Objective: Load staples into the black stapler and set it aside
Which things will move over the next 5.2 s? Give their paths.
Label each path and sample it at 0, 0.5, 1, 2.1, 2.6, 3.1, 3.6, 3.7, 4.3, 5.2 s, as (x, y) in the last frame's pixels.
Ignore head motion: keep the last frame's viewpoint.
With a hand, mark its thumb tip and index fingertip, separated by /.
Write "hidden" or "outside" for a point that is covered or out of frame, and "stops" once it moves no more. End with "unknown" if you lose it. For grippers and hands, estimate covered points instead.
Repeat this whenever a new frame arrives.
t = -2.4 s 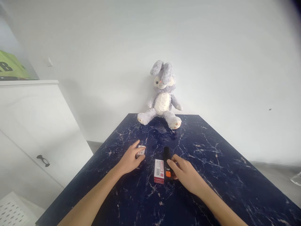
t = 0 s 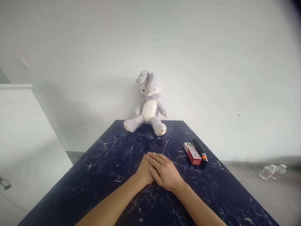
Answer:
black stapler with orange tab: (200, 151) (200, 151) (200, 151) (200, 151) (200, 151) (200, 151) (200, 151) (200, 151) (200, 151) (178, 147)
small white box with black picture: (187, 146) (187, 146) (187, 146) (187, 146) (187, 146) (187, 146) (187, 146) (187, 146) (187, 146) (168, 146)
red and white staple box: (194, 154) (194, 154) (194, 154) (194, 154) (194, 154) (194, 154) (194, 154) (194, 154) (194, 154) (173, 155)
red and white staple box: (196, 160) (196, 160) (196, 160) (196, 160) (196, 160) (196, 160) (196, 160) (196, 160) (196, 160) (174, 161)
red and white staple box: (196, 163) (196, 163) (196, 163) (196, 163) (196, 163) (196, 163) (196, 163) (196, 163) (196, 163) (174, 164)
left hand: (161, 166)/(161, 162) (161, 166)/(162, 161) (162, 166)/(163, 159) (158, 162)/(161, 163) (160, 163)/(164, 163) (158, 163)/(163, 166) (155, 165)/(163, 163) (155, 165)/(163, 164) (155, 163)/(159, 157) (120, 158)/(126, 151)
right hand: (152, 169)/(145, 157) (151, 168)/(145, 160) (153, 169)/(146, 156) (157, 166)/(151, 156) (157, 166)/(154, 159) (156, 167)/(152, 161) (154, 167)/(150, 162) (154, 167)/(150, 161) (155, 166)/(152, 155) (177, 150)/(178, 155)

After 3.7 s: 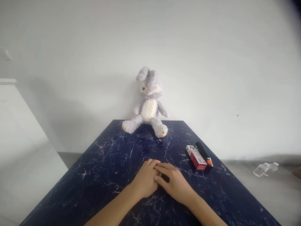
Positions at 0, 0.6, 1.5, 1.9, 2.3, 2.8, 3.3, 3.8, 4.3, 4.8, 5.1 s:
black stapler with orange tab: (204, 155) (204, 155) (182, 153) (134, 157) (103, 163) (104, 161) (105, 164) (107, 164) (110, 163) stops
small white box with black picture: (190, 149) (190, 149) (171, 150) (125, 150) (102, 149) (99, 151) (95, 154) (97, 153) (96, 156) stops
red and white staple box: (198, 158) (198, 158) (177, 161) (127, 164) (96, 166) (97, 165) (93, 165) (94, 165) (93, 158) stops
red and white staple box: (201, 166) (201, 166) (178, 169) (126, 173) (93, 174) hidden hidden hidden (96, 166) stops
red and white staple box: (201, 169) (201, 169) (178, 172) (124, 176) (88, 176) hidden hidden hidden (83, 170) stops
left hand: (158, 174)/(166, 172) (157, 171)/(162, 164) (120, 168)/(126, 159) (122, 180)/(121, 155) (98, 182)/(107, 152) (101, 175)/(108, 161) (93, 177)/(102, 158) (95, 176)/(101, 154) (94, 161)/(97, 153) (91, 162)/(97, 159) (101, 160)/(106, 154)
right hand: (157, 178)/(153, 170) (158, 175)/(155, 162) (181, 156)/(182, 160) (132, 161)/(136, 163) (108, 157)/(111, 164) (116, 153)/(106, 152) (122, 158)/(114, 154) (123, 152)/(119, 150) (129, 156)/(123, 158) (130, 162)/(125, 161) (130, 157)/(128, 156)

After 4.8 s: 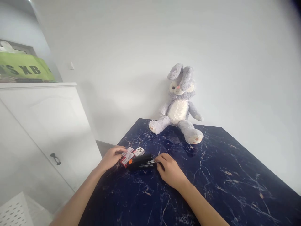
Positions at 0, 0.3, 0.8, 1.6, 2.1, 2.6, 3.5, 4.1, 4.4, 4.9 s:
black stapler with orange tab: (141, 162) (142, 161) (142, 162) (143, 164) (141, 164) (143, 163) (150, 161) stops
red and white staple box: (127, 159) (127, 159) (127, 159) (137, 156) (130, 157) (144, 162) (152, 170) (152, 168) (154, 170) (154, 172)
left hand: (123, 154)/(128, 153) (132, 154)/(136, 149) (126, 151)/(127, 154) (137, 153)/(143, 150) (128, 163)/(133, 157) (142, 166)/(147, 151) (150, 170)/(155, 163) (145, 168)/(152, 170) (148, 170)/(150, 176) (148, 170)/(146, 177)
right hand: (160, 163)/(154, 161) (160, 158)/(158, 156) (162, 155)/(161, 153) (161, 155)/(160, 154) (161, 156)/(160, 155) (157, 161)/(155, 160) (165, 164)/(164, 163) (166, 162)/(166, 166) (167, 162)/(167, 168) (165, 164)/(168, 172)

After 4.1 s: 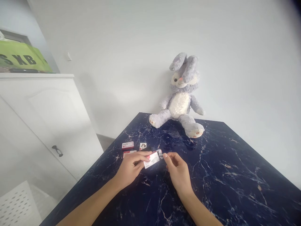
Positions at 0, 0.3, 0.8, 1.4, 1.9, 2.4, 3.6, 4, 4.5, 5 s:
red and white staple box: (151, 160) (154, 163) (154, 165) (159, 170) (162, 173) (159, 169) (157, 158) (147, 155) (150, 159) (142, 149)
left hand: (145, 160)/(151, 162) (148, 162)/(149, 168) (147, 162)/(146, 169) (158, 176)/(161, 161) (158, 184)/(165, 163) (158, 178)/(160, 159) (151, 164)/(152, 150) (145, 160)/(146, 145) (148, 168)/(148, 153) (141, 155)/(140, 145)
right hand: (166, 155)/(165, 159) (166, 155)/(167, 160) (164, 157)/(167, 164) (165, 156)/(168, 160) (166, 156)/(169, 164) (168, 155)/(167, 160) (164, 156)/(163, 154) (159, 162)/(156, 151) (162, 160)/(159, 152) (158, 165)/(158, 150)

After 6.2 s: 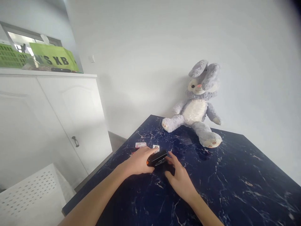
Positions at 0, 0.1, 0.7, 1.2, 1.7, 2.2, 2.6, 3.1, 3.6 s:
black stapler with orange tab: (157, 159) (158, 159) (157, 163) (162, 159) (162, 160) (162, 160) (162, 160) (178, 169) (196, 190)
small white box with black picture: (156, 148) (156, 148) (156, 148) (156, 148) (156, 148) (159, 149) (182, 162) (202, 208) (204, 218)
red and white staple box: (141, 145) (141, 145) (141, 145) (144, 146) (142, 156) (140, 162) (145, 162) (154, 177) (167, 197)
red and white staple box: hidden hidden (139, 155) (133, 177) (133, 177) (132, 182) (156, 215) stops
red and white staple box: hidden hidden (148, 157) (149, 155) (151, 172) stops
left hand: (154, 171)/(159, 149) (156, 170)/(161, 148) (141, 163)/(148, 151) (148, 160)/(149, 152) (141, 158)/(148, 151) (138, 173)/(145, 162) (149, 164)/(151, 149) (174, 189)/(170, 160) (185, 185)/(189, 176)
right hand: (169, 170)/(169, 151) (170, 172)/(167, 153) (162, 170)/(162, 153) (166, 164)/(168, 152) (174, 152)/(169, 142) (164, 153)/(156, 149) (183, 166)/(181, 157) outside/(194, 191) (218, 209)/(213, 202)

